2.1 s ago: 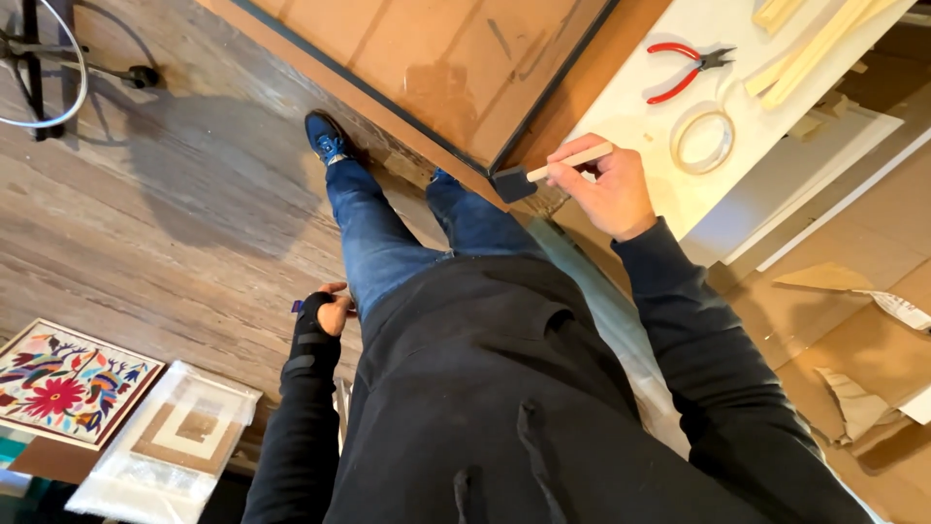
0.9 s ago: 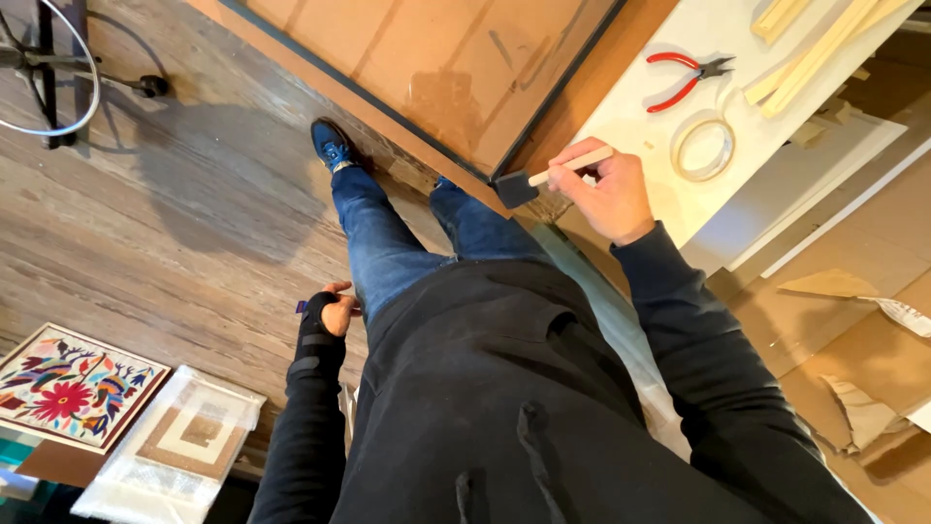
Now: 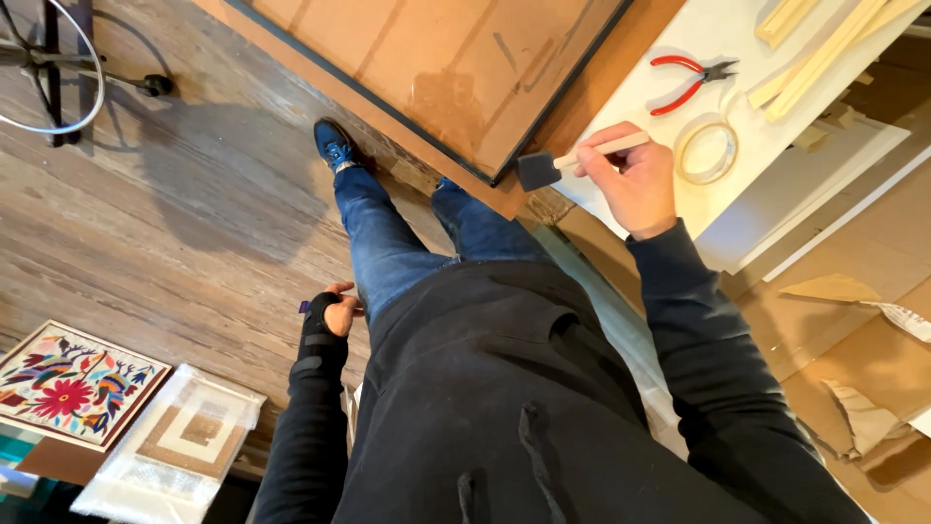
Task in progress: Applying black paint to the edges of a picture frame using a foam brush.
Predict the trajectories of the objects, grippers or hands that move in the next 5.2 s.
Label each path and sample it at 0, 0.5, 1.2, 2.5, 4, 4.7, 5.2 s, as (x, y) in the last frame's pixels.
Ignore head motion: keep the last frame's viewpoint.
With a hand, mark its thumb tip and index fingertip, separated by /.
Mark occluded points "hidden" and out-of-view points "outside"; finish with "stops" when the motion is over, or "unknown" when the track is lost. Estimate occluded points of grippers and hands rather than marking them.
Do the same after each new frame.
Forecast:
black foam brush with wooden handle: (579, 156) (560, 169) (555, 178) (557, 175) (557, 176) (642, 105) (616, 115)
right hand: (580, 154)/(582, 149) (563, 166)/(566, 162) (558, 171)/(561, 169) (559, 172)/(562, 168) (560, 173)/(562, 172) (645, 100)/(649, 100) (629, 113)/(631, 110)

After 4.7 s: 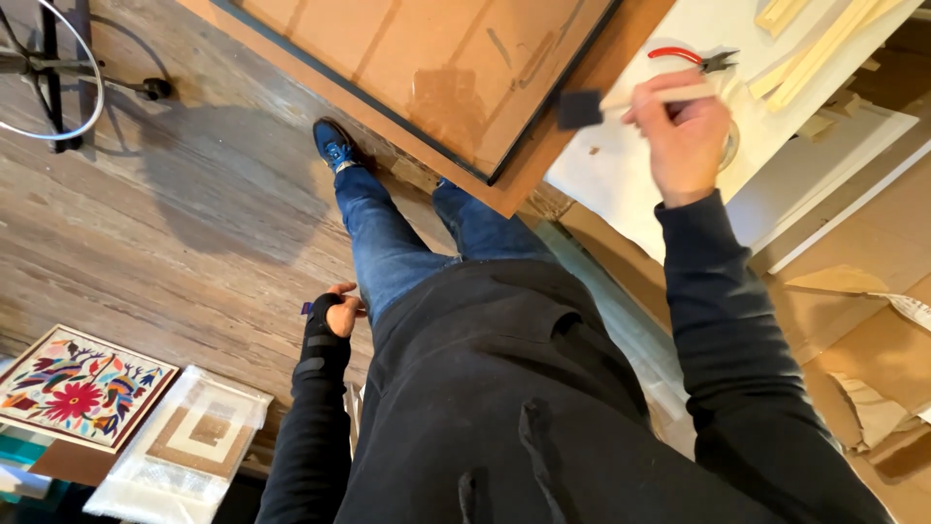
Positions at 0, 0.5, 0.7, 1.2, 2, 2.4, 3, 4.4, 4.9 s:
black foam brush with wooden handle: (633, 102) (607, 113) (655, 85) (697, 51) (592, 137) (628, 108) (610, 116) outside outside
right hand: (636, 97)/(640, 97) (621, 110)/(623, 108) (659, 84)/(661, 81) (694, 58)/(698, 50) (605, 136)/(604, 126) (635, 111)/(640, 98) (622, 111)/(627, 102) outside/(734, 7) outside/(733, 4)

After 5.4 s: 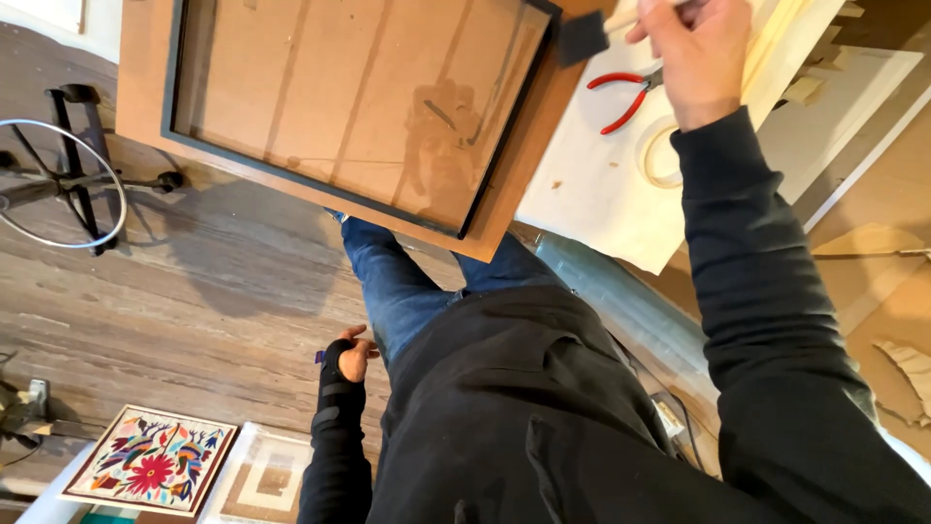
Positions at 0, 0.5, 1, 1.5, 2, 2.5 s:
black foam brush with wooden handle: (626, 19) (619, 26) (631, 23) (634, 25) (653, 20) (613, 80)
right hand: outside/(648, 16) (643, 5)/(641, 18) (657, 9)/(647, 22) (660, 7)/(649, 29) (684, 6)/(679, 28) (620, 90)/(622, 88)

